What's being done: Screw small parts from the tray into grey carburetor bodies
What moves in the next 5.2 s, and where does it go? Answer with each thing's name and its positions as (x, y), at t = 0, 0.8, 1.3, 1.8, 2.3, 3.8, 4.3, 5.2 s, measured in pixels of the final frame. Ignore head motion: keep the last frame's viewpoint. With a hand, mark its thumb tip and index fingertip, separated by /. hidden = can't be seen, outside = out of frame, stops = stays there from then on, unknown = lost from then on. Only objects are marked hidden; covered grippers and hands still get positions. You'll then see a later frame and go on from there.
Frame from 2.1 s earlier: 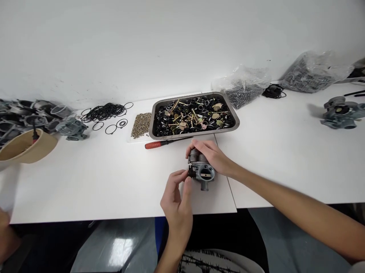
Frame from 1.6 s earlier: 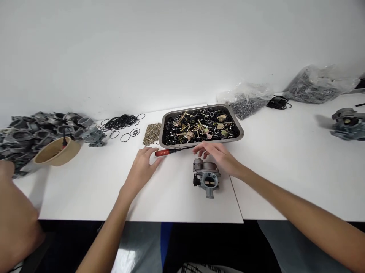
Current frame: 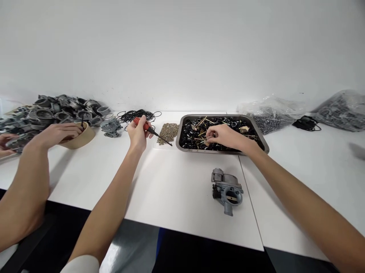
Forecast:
red-handled screwdriver: (152, 131) (150, 129) (150, 129) (150, 129) (158, 132) (185, 140) (184, 140) (188, 139)
brass throttle disc: (206, 143) (211, 143) (237, 191) (233, 194) stops
small brass screw: (172, 146) (172, 144) (173, 144) (173, 145) (184, 154) (218, 159) (219, 156) (225, 150)
left hand: (147, 114)/(145, 124) (143, 113)/(143, 121) (143, 114)/(145, 122) (144, 115)/(145, 122) (148, 113)/(152, 121) (170, 119)/(175, 130) (168, 117)/(173, 129) (177, 124)/(178, 133)
right hand: (207, 139)/(208, 140) (214, 147)/(215, 147) (238, 188)/(241, 194) (233, 191)/(236, 190) (216, 160)/(215, 160) (220, 162)/(218, 158) (221, 160)/(220, 155) (224, 153)/(225, 151)

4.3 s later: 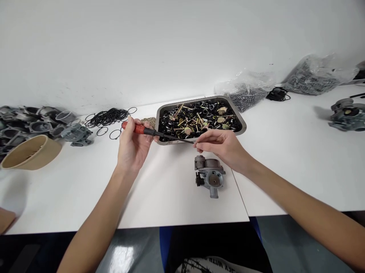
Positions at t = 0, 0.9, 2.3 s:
red-handled screwdriver: (156, 133) (159, 132) (207, 141)
small brass screw: (194, 143) (200, 136) (229, 173)
left hand: (129, 111)/(140, 124) (139, 117)/(146, 128) (233, 116)/(216, 127)
right hand: (197, 148)/(196, 143) (200, 139)/(202, 137) (215, 204)/(195, 181)

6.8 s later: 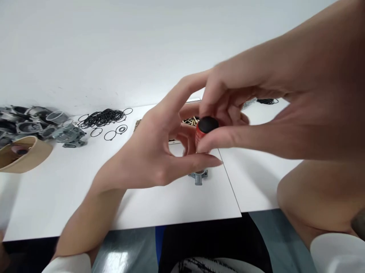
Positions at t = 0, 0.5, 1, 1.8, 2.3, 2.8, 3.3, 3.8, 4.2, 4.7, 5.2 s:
red-handled screwdriver: (205, 135) (210, 131) (202, 132) (187, 141) (185, 136) (195, 157) (185, 153) stops
grey carburetor body: (198, 175) (198, 175) (198, 175) (216, 165) (295, 119) stops
grey carburetor body: hidden hidden hidden hidden hidden hidden (83, 146) (106, 143) (104, 146) (145, 171) (197, 179)
left hand: (215, 164)/(251, 106) (230, 157)/(237, 104) (219, 155)/(245, 106) unknown

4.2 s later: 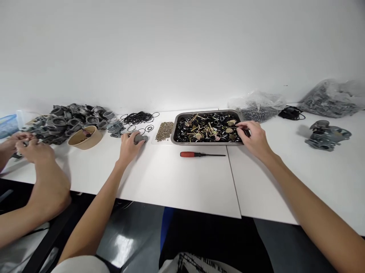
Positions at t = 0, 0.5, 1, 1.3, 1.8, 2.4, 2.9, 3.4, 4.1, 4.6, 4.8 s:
grey carburetor body: (137, 138) (165, 158) (203, 171) (210, 171) (198, 174) stops
brass shaft with black lever: hidden hidden hidden hidden hidden hidden hidden hidden hidden (222, 118) (202, 123)
left hand: (142, 139)/(140, 134) (162, 156)/(160, 150) (213, 152)/(215, 156) (185, 124)/(187, 125) (164, 120)/(167, 121) (156, 131)/(159, 129) (158, 134)/(161, 137) (163, 135)/(163, 137) (163, 132)/(165, 134) (156, 132)/(160, 133) (157, 132)/(159, 133)
right hand: (238, 129)/(236, 128) (239, 127)/(236, 126) (213, 188)/(208, 175) (210, 181)/(209, 170) (193, 169)/(196, 159) (207, 129)/(209, 125) (207, 126)/(210, 120) (207, 124)/(209, 121) (194, 127)/(196, 126) (220, 120)/(220, 116) (202, 128)/(198, 124)

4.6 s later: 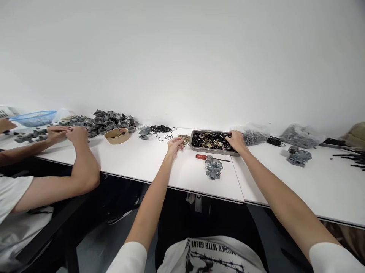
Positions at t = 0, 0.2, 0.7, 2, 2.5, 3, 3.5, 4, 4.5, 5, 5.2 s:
brass shaft with black lever: (228, 135) (215, 135) (192, 144) (198, 147) (198, 158) (201, 162) (207, 163) stops
left hand: (181, 136)/(182, 138) (182, 136)/(182, 137) (188, 139)/(185, 139) (201, 150)/(197, 147) (201, 157)/(196, 159) (203, 157)/(199, 162) (209, 162)/(206, 163) (209, 163)/(206, 164) (206, 163)/(205, 161) stops
right hand: (227, 136)/(226, 134) (215, 138)/(212, 135) (197, 148)/(195, 148) (201, 145)/(201, 143) (208, 149)/(204, 156) (210, 148)/(206, 155) (209, 149)/(206, 156) (209, 150)/(207, 157) (210, 151)/(208, 157) stops

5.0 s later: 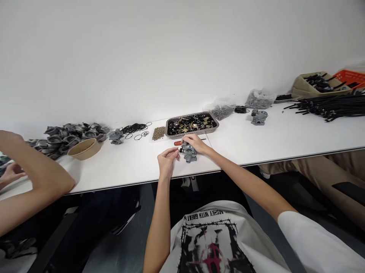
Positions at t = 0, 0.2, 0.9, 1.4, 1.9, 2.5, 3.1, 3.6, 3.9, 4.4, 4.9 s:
red-handled screwdriver: (180, 143) (180, 143) (180, 143) (184, 143) (136, 138) (141, 137) (139, 141) stops
left hand: (180, 151)/(178, 149) (180, 150)/(179, 148) (175, 144)/(176, 142) (182, 144)/(179, 143) (135, 134)/(133, 137) (143, 132)/(140, 134) (136, 135)/(136, 137) (140, 136)/(140, 136) stops
right hand: (183, 138)/(182, 144) (184, 139)/(184, 145) (184, 164)/(182, 152) (183, 160)/(185, 152) (180, 154)/(182, 147) (179, 150)/(182, 142) (162, 156)/(163, 149) (162, 152)/(162, 149) (163, 151)/(163, 151) (163, 152)/(164, 154) (164, 154)/(164, 156)

